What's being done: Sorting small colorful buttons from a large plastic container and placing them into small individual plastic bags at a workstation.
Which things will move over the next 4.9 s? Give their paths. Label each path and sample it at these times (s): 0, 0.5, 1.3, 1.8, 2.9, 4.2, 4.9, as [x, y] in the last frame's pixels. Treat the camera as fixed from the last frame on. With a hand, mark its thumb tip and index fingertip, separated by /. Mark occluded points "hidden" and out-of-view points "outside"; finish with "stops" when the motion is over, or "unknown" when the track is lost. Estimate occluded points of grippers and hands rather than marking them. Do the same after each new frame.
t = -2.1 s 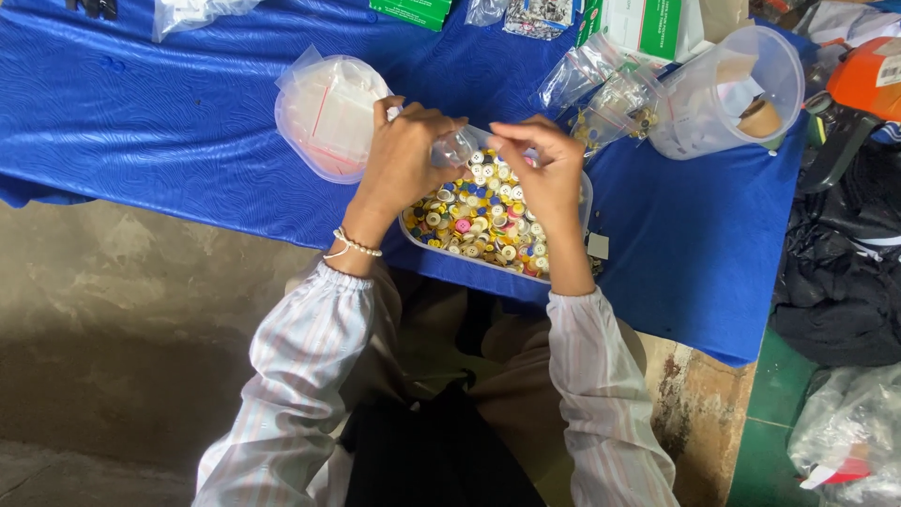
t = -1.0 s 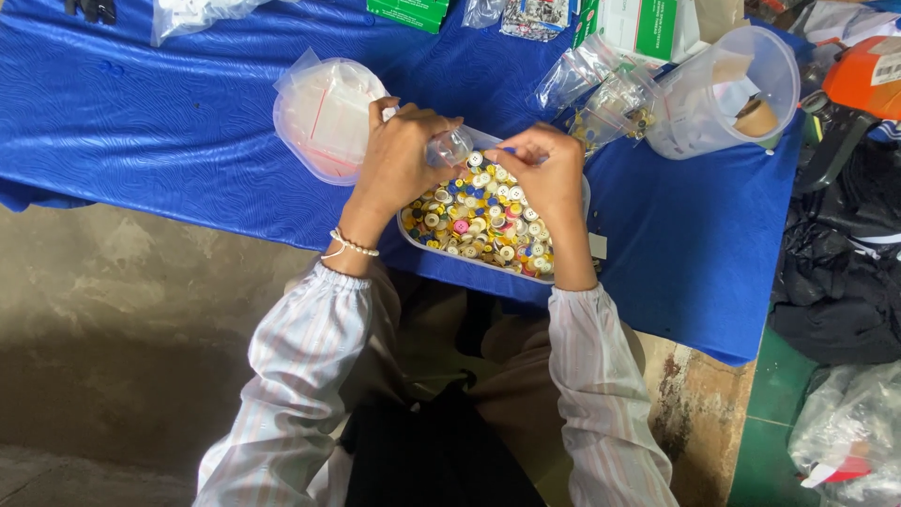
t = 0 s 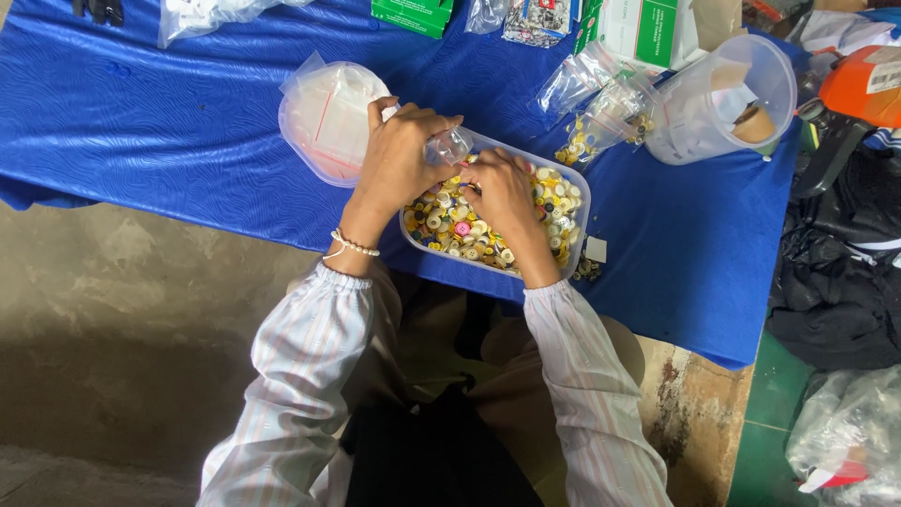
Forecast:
small clear plastic bag: [448, 145] [460, 162] [452, 155] [464, 169] [458, 166] [467, 169] [454, 152]
left hand: [457, 170]/[459, 126] [464, 185]/[474, 146] [456, 177]/[464, 136] [466, 192]/[475, 154] [464, 192]/[473, 153] [470, 193]/[479, 156] [461, 178]/[466, 135]
right hand: [465, 191]/[471, 184] [488, 171]/[487, 151] [484, 195]/[477, 193] [480, 178]/[479, 158] [478, 176]/[474, 155] [504, 166]/[506, 153] [460, 187]/[464, 181]

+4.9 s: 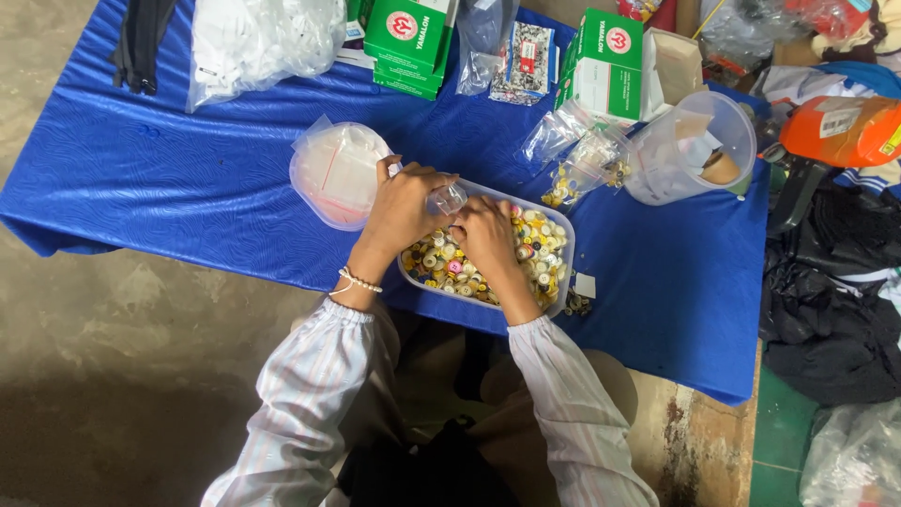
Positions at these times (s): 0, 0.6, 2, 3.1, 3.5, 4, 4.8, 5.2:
left hand: [453, 221]/[456, 184] [455, 223]/[461, 191] [449, 217]/[450, 181] [452, 204]/[452, 160] [452, 207]/[452, 163] [457, 207]/[457, 168] stops
right hand: [454, 230]/[457, 225] [479, 197]/[476, 190] [454, 237]/[452, 233] [416, 231]/[424, 238] [409, 235]/[415, 233] [486, 204]/[487, 195] [431, 238]/[431, 234] [426, 243]/[429, 241]

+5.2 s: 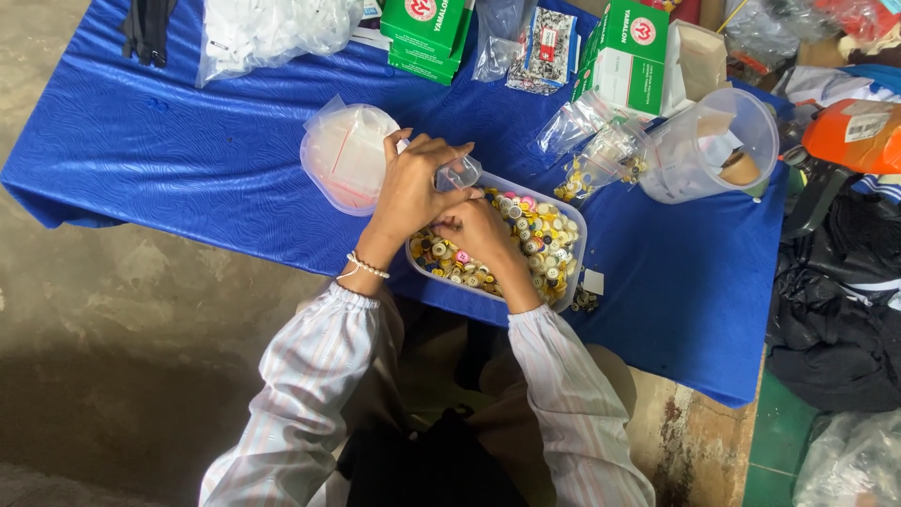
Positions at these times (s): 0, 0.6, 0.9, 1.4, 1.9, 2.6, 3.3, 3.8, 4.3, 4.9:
small clear plastic bag: [456, 173] [454, 178] [459, 182] [454, 177] [456, 176] [455, 178] [454, 178] [454, 176] [456, 181] [464, 197]
small blue button: hidden [501, 184] [473, 177] hidden hidden hidden hidden hidden hidden hidden
left hand: [469, 198]/[475, 151] [466, 197]/[470, 157] [467, 201]/[470, 165] [467, 199]/[469, 160] [466, 197]/[470, 158] [468, 199]/[469, 162] [465, 197]/[468, 160] [468, 199]/[466, 166] [467, 200]/[471, 161] [470, 219]/[475, 188]
right hand: [434, 231]/[438, 229] [486, 190]/[490, 180] [479, 193]/[486, 162] [451, 223]/[448, 220] [464, 212]/[461, 212] [455, 229]/[452, 222] [493, 209]/[483, 194] [443, 230]/[443, 226] [481, 219]/[477, 218] [514, 213]/[510, 207]

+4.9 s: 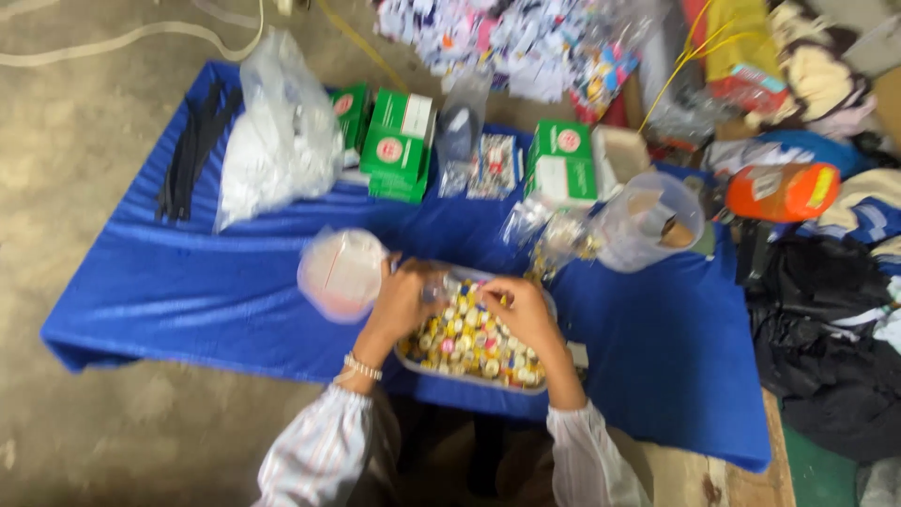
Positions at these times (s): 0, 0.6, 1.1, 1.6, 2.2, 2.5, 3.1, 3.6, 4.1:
small clear plastic bag: [438, 289] [451, 298] [463, 292] [438, 272] [429, 270] [431, 269] [429, 268] [422, 259] [417, 255]
left hand: [446, 307]/[446, 279] [457, 315]/[457, 296] [483, 323]/[473, 283] [461, 285]/[453, 259] [452, 282]/[445, 252] [454, 285]/[444, 259] [445, 283]/[441, 265] [438, 275]/[428, 263] [435, 267]/[425, 235]
right hand: [481, 296]/[477, 291] [458, 298]/[456, 290] [480, 284]/[485, 277] [473, 305]/[472, 295] [448, 318]/[449, 312] [460, 320]/[466, 317] [413, 334]/[423, 332] [445, 310]/[445, 297] [417, 324]/[419, 319]

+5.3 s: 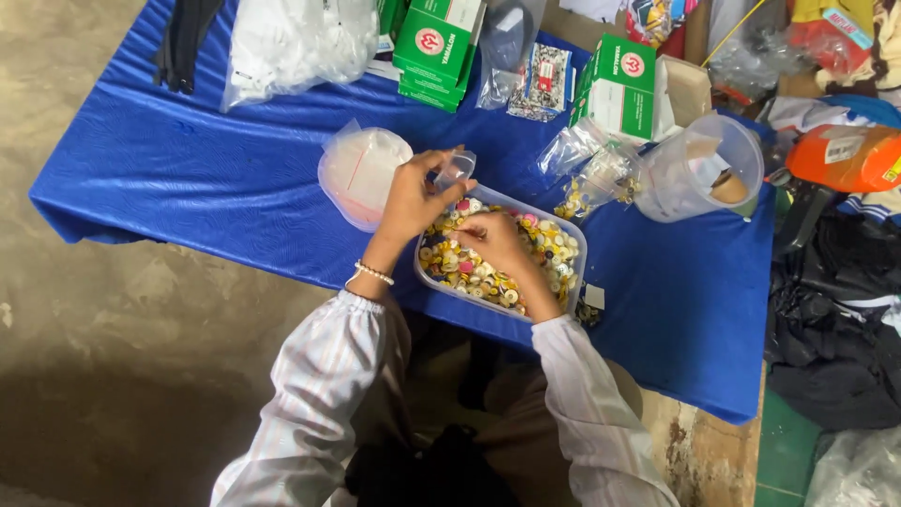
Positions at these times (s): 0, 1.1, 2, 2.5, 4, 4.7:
small clear plastic bag: [453, 169] [452, 167] [475, 204] [460, 177] [479, 211] [459, 170]
left hand: [474, 185]/[464, 162] [472, 182]/[457, 167] [483, 221]/[487, 192] [478, 196]/[475, 174] [489, 229]/[489, 198] [477, 187]/[469, 169]
right hand: [450, 233]/[451, 232] [430, 240]/[431, 236] [490, 200]/[497, 186] [467, 243]/[464, 232] [495, 218]/[490, 209] [466, 231]/[461, 222]

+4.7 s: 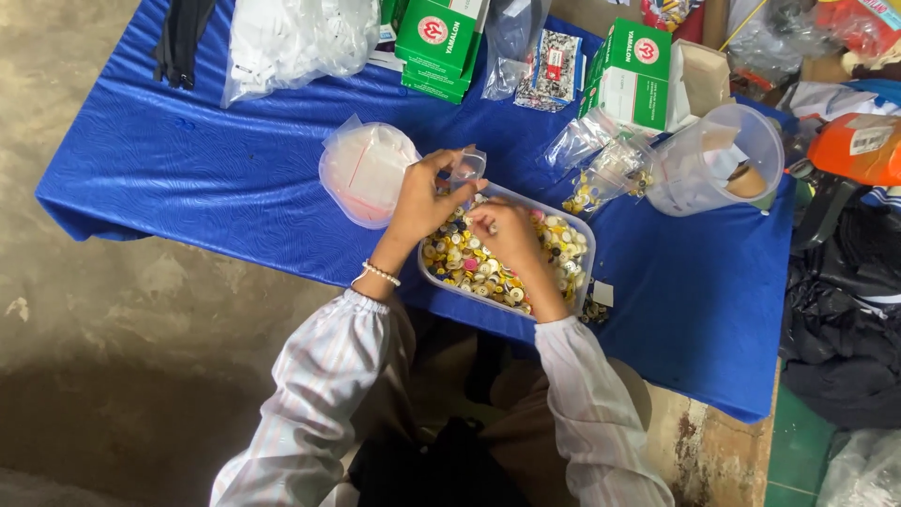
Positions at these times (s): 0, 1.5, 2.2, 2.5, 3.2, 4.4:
small clear plastic bag: [465, 168] [465, 169] [469, 177] [470, 177] [488, 206] [478, 186]
left hand: [482, 185]/[474, 166] [480, 189]/[474, 167] [483, 195]/[479, 171] [485, 196]/[479, 172] [492, 223]/[493, 195] [484, 205]/[487, 175]
right hand: [472, 228]/[467, 219] [483, 235]/[483, 229] [512, 234]/[511, 219] [489, 238]/[486, 236] [517, 225]/[515, 213] [538, 227]/[534, 230]

